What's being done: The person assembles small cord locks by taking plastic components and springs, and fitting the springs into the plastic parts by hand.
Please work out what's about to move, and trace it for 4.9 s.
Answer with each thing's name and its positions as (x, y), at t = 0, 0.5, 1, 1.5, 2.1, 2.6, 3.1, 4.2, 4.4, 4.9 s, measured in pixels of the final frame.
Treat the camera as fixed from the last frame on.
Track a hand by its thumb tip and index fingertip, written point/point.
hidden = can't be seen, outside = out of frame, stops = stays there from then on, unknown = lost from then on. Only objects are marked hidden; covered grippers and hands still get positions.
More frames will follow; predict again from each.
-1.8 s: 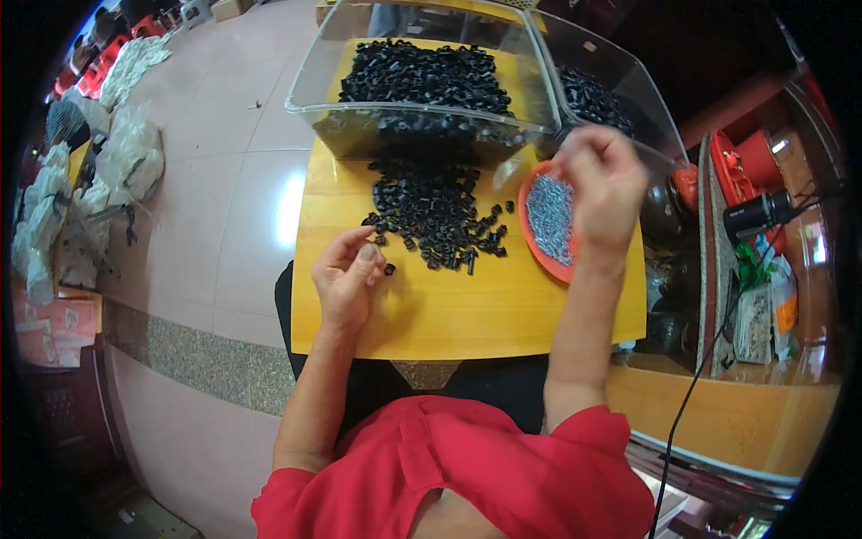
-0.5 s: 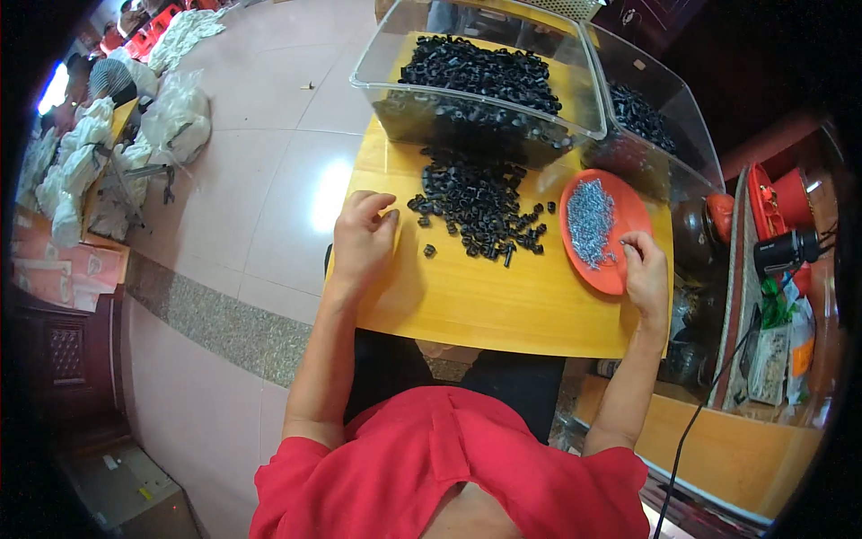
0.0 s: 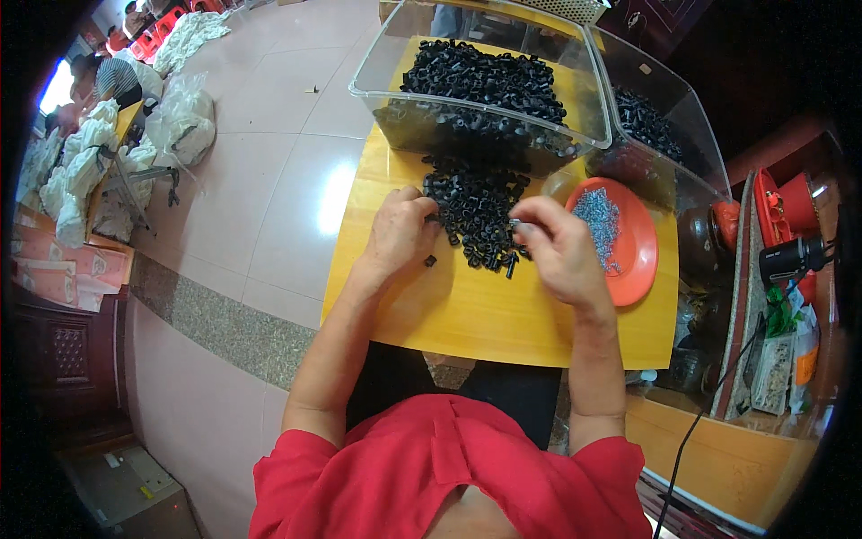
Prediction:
black cord lock housing: (431, 218) (440, 213) (451, 207) (460, 219) (419, 183) (441, 197) (465, 219) (471, 233) (469, 236) (534, 198)
black cord lock plunger: (430, 261) (430, 261) (430, 261) (430, 261) (430, 261) (453, 245) (480, 226) (479, 237) (476, 240) (535, 202)
small metal spring: (515, 222) (479, 228) (471, 231) (468, 230) hidden hidden hidden hidden hidden hidden
left hand: (430, 223)/(434, 207) (434, 225)/(447, 205) (442, 210)/(449, 192) (452, 217)/(453, 209) (411, 183)/(419, 173) (435, 198)/(441, 189) (456, 220)/(461, 210) (464, 237)/(469, 229) (465, 241)/(470, 233) (439, 215)/(441, 189)
right hand: (529, 228)/(524, 217) (481, 232)/(480, 225) (476, 233)/(474, 227) (473, 237)/(472, 230) (455, 259)/(446, 246) (464, 256)/(460, 243) (488, 233)/(485, 220) (483, 240)/(482, 231) (478, 244)/(479, 237) (542, 204)/(540, 197)

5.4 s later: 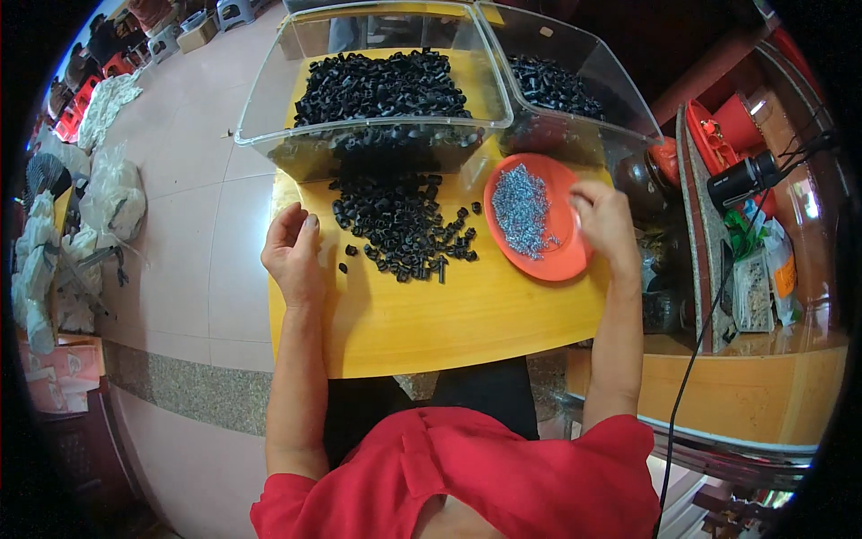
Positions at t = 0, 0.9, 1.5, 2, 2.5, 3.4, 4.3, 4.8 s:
black cord lock housing: (352, 251) (352, 251) (352, 251) hidden hidden hidden (359, 218) (304, 201)
small metal spring: hidden hidden hidden (425, 210) (399, 224) (401, 225) hidden hidden
left hand: (312, 216)/(303, 204) (314, 215)/(308, 203) (321, 213)/(320, 201) (349, 224)/(344, 203) (347, 219)/(346, 205) (356, 229)/(353, 208) (357, 231)/(353, 220) (309, 205)/(303, 199)
right hand: (575, 197)/(576, 186) (582, 227)/(584, 215) (571, 228)/(569, 223) (440, 211)/(437, 203) (405, 226)/(406, 218) (402, 234)/(402, 225) (401, 233)/(395, 215) (365, 273)/(349, 265)

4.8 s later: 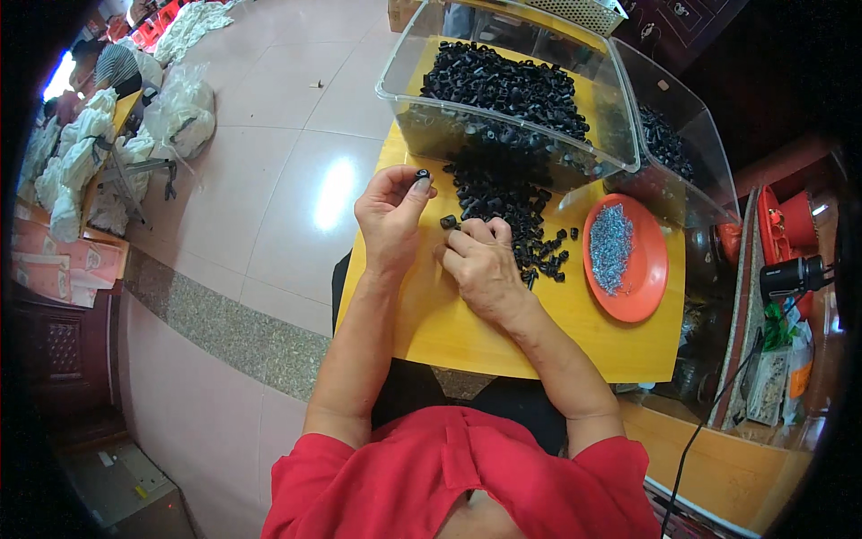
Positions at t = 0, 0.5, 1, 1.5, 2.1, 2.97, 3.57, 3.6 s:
black cord lock housing: (423, 175) (481, 219) (493, 236) (496, 242) (493, 255) (491, 255) hidden hidden
black cord lock plunger: hidden (506, 227) (509, 238) (504, 244) (497, 255) hidden hidden hidden
left hand: (427, 181)/(421, 172) (476, 224)/(479, 214) (485, 235)/(491, 226) (490, 245)/(495, 237) (486, 257)/(491, 251) (485, 257)/(491, 252) (432, 215)/(434, 205) (436, 216)/(437, 207)
right hand: (459, 263)/(445, 251) (510, 235)/(504, 216) (519, 242)/(518, 230) (509, 246)/(510, 240) (503, 258)/(507, 255) (491, 261)/(494, 256) (639, 141)/(651, 124) (641, 157)/(654, 140)

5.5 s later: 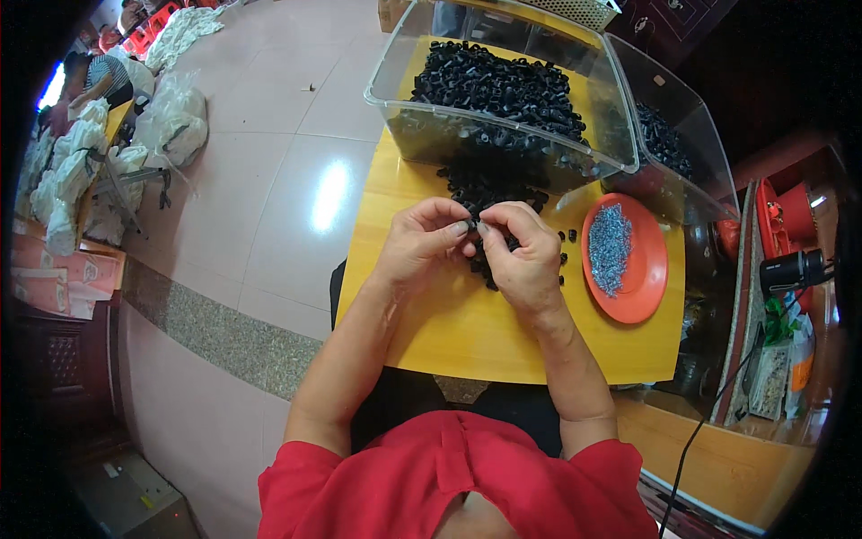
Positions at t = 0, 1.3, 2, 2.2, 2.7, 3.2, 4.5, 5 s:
black cord lock housing: (473, 225) (455, 208) (480, 239) (479, 242) (477, 246) (483, 233) stops
black cord lock plunger: hidden (487, 222) (487, 239) (484, 242) (479, 246) (491, 235) stops
left hand: (463, 226)/(464, 214) (446, 209)/(448, 200) (473, 239)/(477, 229) (472, 240)/(477, 232) (467, 245)/(474, 239) (475, 232)/(479, 222) (479, 238)/(481, 228) (480, 242)/(482, 232)
right hand: (489, 225)/(490, 218) (492, 231)/(490, 226) (493, 242)/(490, 237) (488, 244)/(490, 241) (485, 249)/(487, 251) (500, 237)/(496, 230) (496, 241)/(498, 240) (493, 241)/(495, 241)

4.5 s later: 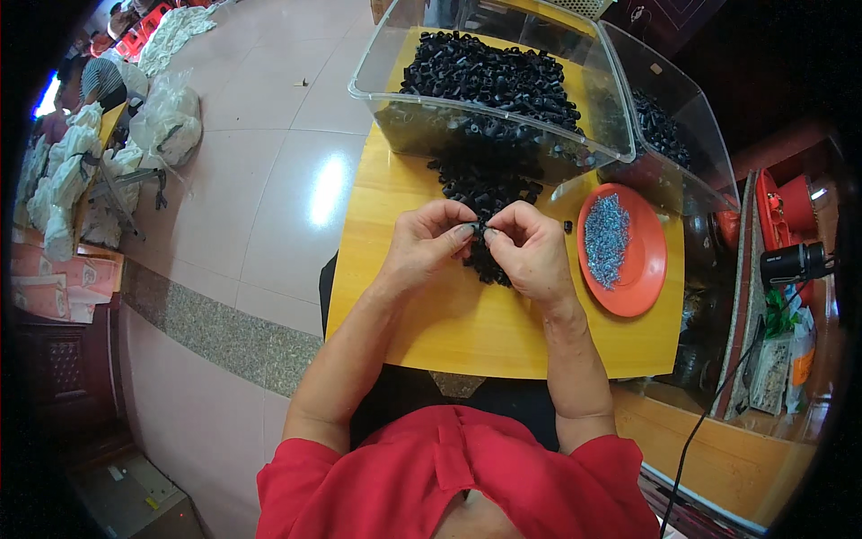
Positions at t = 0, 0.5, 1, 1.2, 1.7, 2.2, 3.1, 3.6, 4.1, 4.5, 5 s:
black cord lock housing: (477, 229) (476, 232) (476, 246) (474, 242) (476, 245) (511, 213) hidden hidden hidden hidden hidden
black cord lock plunger: (483, 230) (480, 232) (478, 246) (476, 242) (477, 245) (513, 214) hidden hidden hidden hidden hidden
black cord lock housing: hidden hidden hidden hidden hidden hidden hidden hidden (444, 207) (416, 194) (411, 190)
left hand: (470, 231)/(472, 220) (472, 235)/(474, 224) (466, 245)/(473, 238) (468, 244)/(471, 236) (471, 246)/(476, 237) (449, 211)/(446, 190) (441, 212)/(446, 180) (448, 222)/(457, 207) (432, 209)/(440, 197) (412, 191)/(419, 176) (404, 192)/(411, 174)
right hand: (489, 234)/(490, 232) (485, 233)/(487, 234) (482, 251)/(485, 252) (480, 248)/(482, 244) (475, 252)/(477, 243) (516, 223)/(513, 216) (620, 214)/(626, 199) (623, 220)/(624, 209) (619, 230)/(619, 220) (624, 219)/(622, 214) (627, 211)/(627, 209)

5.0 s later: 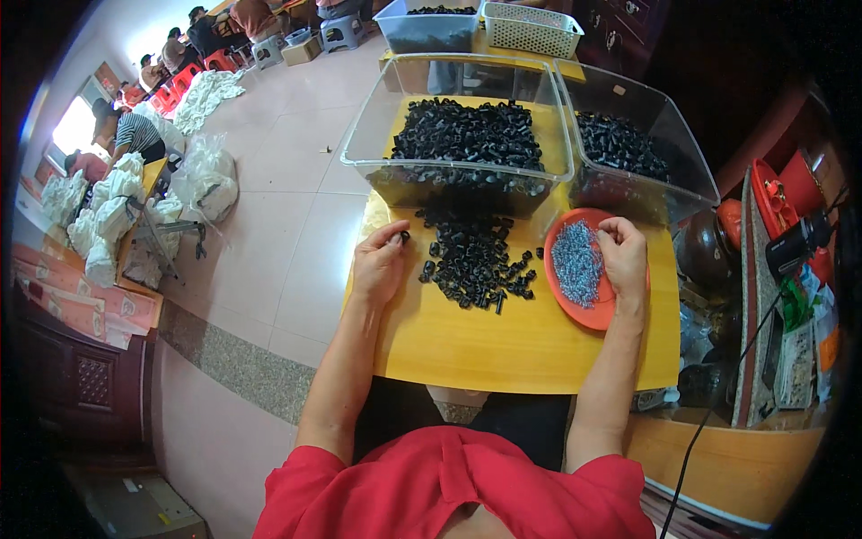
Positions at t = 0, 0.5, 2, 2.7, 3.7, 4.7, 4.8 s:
black cord lock housing: (404, 236) (437, 236) (440, 235) (451, 247) (466, 258) (470, 264) (470, 266)
black cord lock plunger: (540, 252) hidden hidden (506, 247) (477, 257) (477, 265) (476, 266)
small metal spring: (598, 229) (494, 237) hidden hidden hidden hidden hidden
left hand: (399, 237)/(404, 223) (434, 237)/(441, 226) (432, 236)/(440, 230) (444, 247)/(451, 240) (456, 257)/(464, 249) (464, 264)/(470, 259) (466, 266)/(471, 262)
right hand: (599, 230)/(600, 229) (499, 242)/(497, 232) (518, 257)/(514, 245) (509, 252)/(506, 249) (482, 254)/(475, 247) (478, 265)/(478, 260) (479, 267)/(479, 266)

